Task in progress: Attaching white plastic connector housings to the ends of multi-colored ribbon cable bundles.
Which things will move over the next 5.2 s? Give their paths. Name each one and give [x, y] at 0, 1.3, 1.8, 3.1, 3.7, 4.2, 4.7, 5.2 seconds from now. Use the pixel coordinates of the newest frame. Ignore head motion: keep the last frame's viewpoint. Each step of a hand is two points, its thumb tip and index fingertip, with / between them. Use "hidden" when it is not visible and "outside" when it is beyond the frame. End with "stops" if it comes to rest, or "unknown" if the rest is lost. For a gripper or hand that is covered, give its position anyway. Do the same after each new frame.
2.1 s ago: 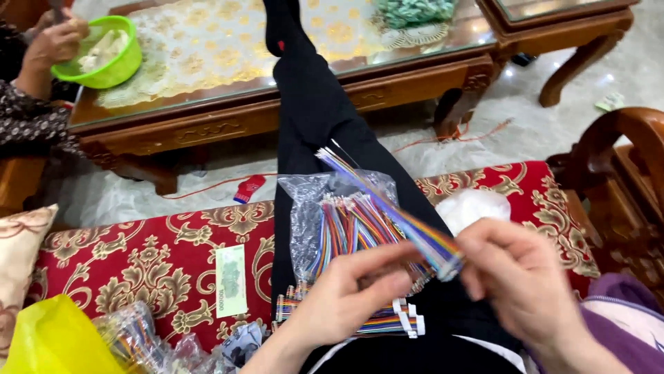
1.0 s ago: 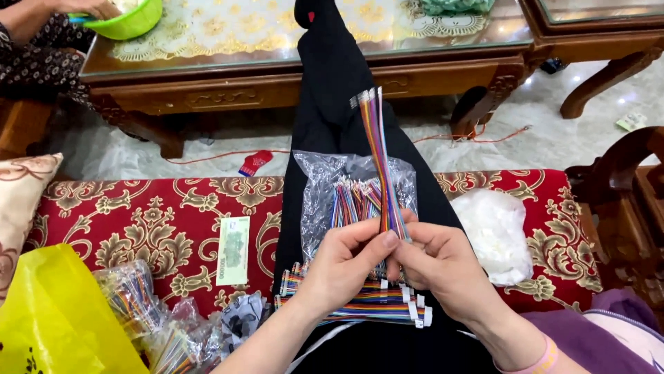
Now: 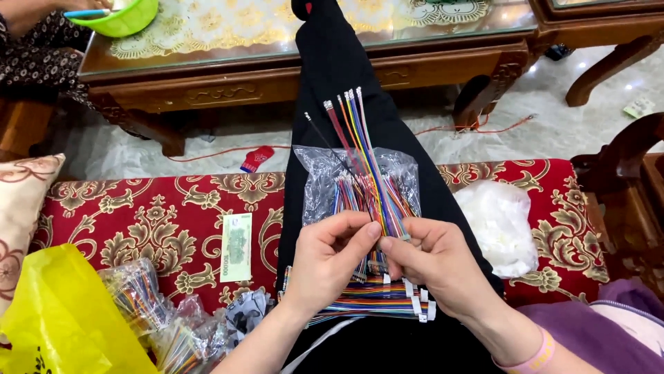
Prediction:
rainbow ribbon cable: [373, 187] [350, 199] [336, 243] [359, 272] [354, 276] stops
left hand: [376, 229]/[379, 234] [368, 213]/[381, 221] [336, 192]/[351, 204] [389, 241]/[383, 265] [387, 245]/[392, 254] [384, 245]/[358, 273] [383, 247]/[385, 260] [382, 245]/[384, 263]
right hand: [382, 240]/[405, 257] [373, 261]/[387, 281] [379, 270]/[362, 259] [378, 212]/[372, 230] [377, 208]/[363, 230] [378, 207]/[387, 247] [380, 215]/[428, 261] [387, 206]/[418, 270]

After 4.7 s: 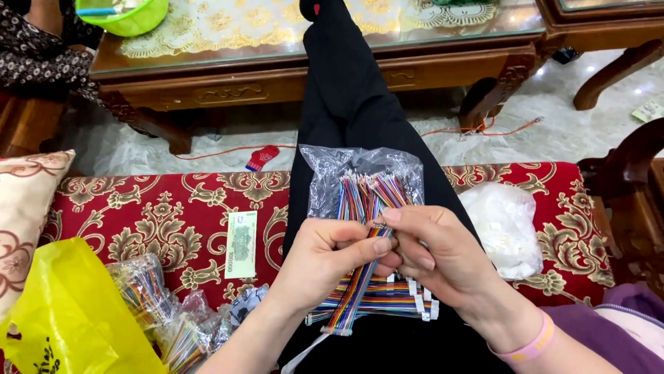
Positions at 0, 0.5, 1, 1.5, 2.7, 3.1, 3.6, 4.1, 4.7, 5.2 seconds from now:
rainbow ribbon cable: [358, 278] [358, 279] [358, 278] [360, 280] [360, 278] [365, 272] [355, 275] [346, 277] [311, 279] [312, 279]
white plastic connector housing: hidden hidden hidden hidden [376, 236] [373, 235] [385, 233] [394, 231] [382, 250] [377, 250]
left hand: [387, 246]/[389, 258] [387, 243]/[388, 261] [386, 241]/[392, 254] [390, 242]/[394, 255] [384, 267]/[393, 275] [381, 269]/[393, 270] [355, 260]/[374, 257] [359, 276]/[366, 271] [360, 268]/[363, 278] [363, 266]/[356, 280]
right hand: [385, 214]/[432, 261] [392, 205]/[421, 269] [395, 211]/[429, 253] [379, 218]/[371, 224] [381, 227]/[374, 206] [387, 234]/[373, 226] unknown

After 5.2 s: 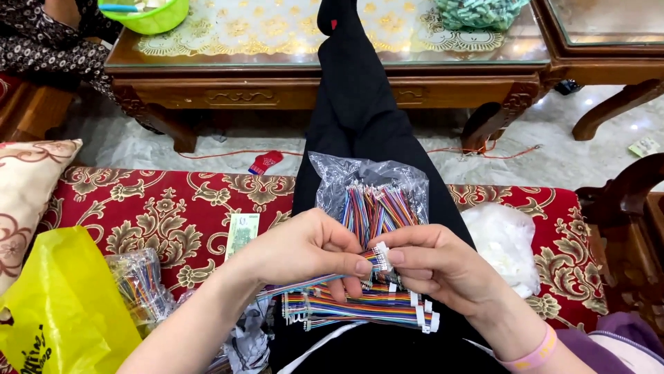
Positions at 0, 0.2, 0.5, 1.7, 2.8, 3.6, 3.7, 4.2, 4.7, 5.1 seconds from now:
rainbow ribbon cable: [320, 279] [317, 279] [316, 283] [313, 285] [315, 292] [314, 295] [312, 297] [315, 298] [318, 299] [323, 295]
white plastic connector housing: [383, 257] [382, 260] [380, 262] [376, 266] [375, 270] [377, 270] [377, 270] [378, 269] [376, 267] [375, 263]
left hand: [371, 270]/[364, 282] [368, 271]/[359, 283] [368, 274]/[359, 286] [364, 276]/[355, 285] [365, 285]/[352, 294] [369, 282]/[360, 293] [369, 284]/[359, 295] [373, 282]/[361, 291] [369, 279]/[368, 289] [368, 275]/[369, 284]
right hand: [390, 258]/[372, 246] [391, 263]/[373, 251] [390, 263]/[373, 253] [382, 266]/[373, 259] [377, 269]/[368, 262] [380, 270]/[371, 265] [382, 269]/[373, 264] [383, 267]/[376, 263] [378, 269]/[372, 263] [378, 266]/[372, 258]

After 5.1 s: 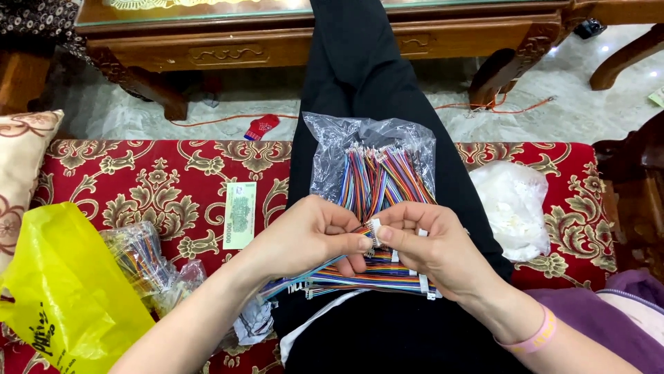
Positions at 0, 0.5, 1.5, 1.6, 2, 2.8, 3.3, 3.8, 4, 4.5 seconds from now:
rainbow ribbon cable: [320, 268] [325, 263] [347, 244] [346, 245] [339, 239] [346, 251] [345, 252] [347, 252] [340, 259] [346, 217]
white plastic connector housing: [376, 232] [376, 240] [376, 227] [377, 227] [384, 226] [395, 222] [394, 223] [392, 223] [391, 222] [397, 206]
white plastic connector housing: [422, 233] [424, 243] [424, 236] [426, 234] [431, 229] [442, 221] [440, 223] [439, 224] [439, 224] hidden
left hand: [367, 246]/[369, 255] [366, 247]/[356, 266] [369, 232]/[350, 254] [371, 235]/[355, 259] [368, 223]/[356, 241] [370, 216]/[366, 235] [373, 217]/[343, 243] [374, 212]/[346, 239] [372, 219]/[375, 234] [385, 229]/[374, 211]
right hand: [379, 235]/[372, 226] [377, 243]/[374, 237] [379, 228]/[374, 223] [381, 230]/[376, 224] [386, 227]/[383, 226] [397, 222]/[391, 218] [395, 222]/[389, 218] [394, 226]/[389, 222] [395, 226]/[384, 218] [397, 203]/[394, 203]

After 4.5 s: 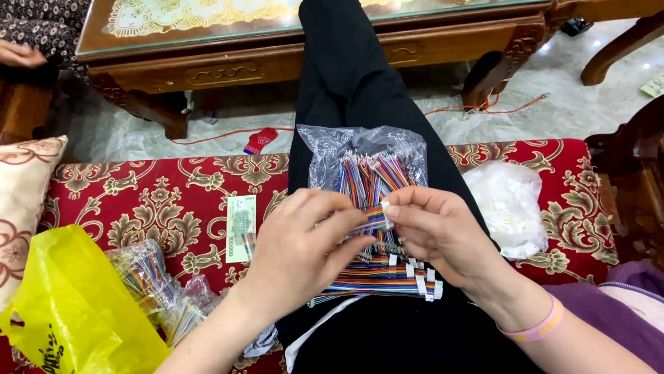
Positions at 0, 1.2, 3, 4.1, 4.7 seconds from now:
rainbow ribbon cable: [337, 226] [357, 269] hidden hidden hidden
white plastic connector housing: [387, 213] [393, 262] hidden hidden hidden
rainbow ribbon cable: hidden [423, 206] [377, 154] [353, 190] [364, 252]
left hand: [373, 236]/[361, 220] [383, 274]/[380, 244] [381, 218]/[400, 202] [339, 159]/[359, 156] [398, 213]/[403, 226]
right hand: [387, 210]/[385, 210] [449, 232]/[447, 251] [411, 211]/[397, 193] [382, 247]/[374, 257] [404, 167]/[437, 230]

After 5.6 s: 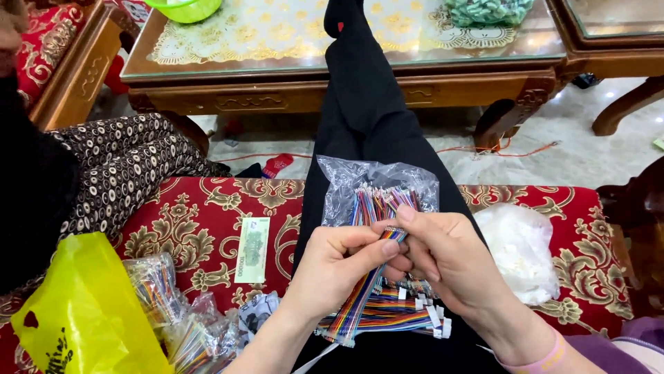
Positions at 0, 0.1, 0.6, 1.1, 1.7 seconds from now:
rainbow ribbon cable: [364, 286] [364, 285] [356, 280] [357, 281] [333, 281]
left hand: [397, 244]/[407, 257] [396, 244]/[406, 258] [386, 239]/[394, 252] [387, 244]/[396, 254] [369, 253]/[378, 262]
right hand: [398, 211]/[417, 265] [395, 212]/[434, 273] [393, 216]/[427, 279] [394, 214]/[425, 281] [396, 245]/[380, 222]

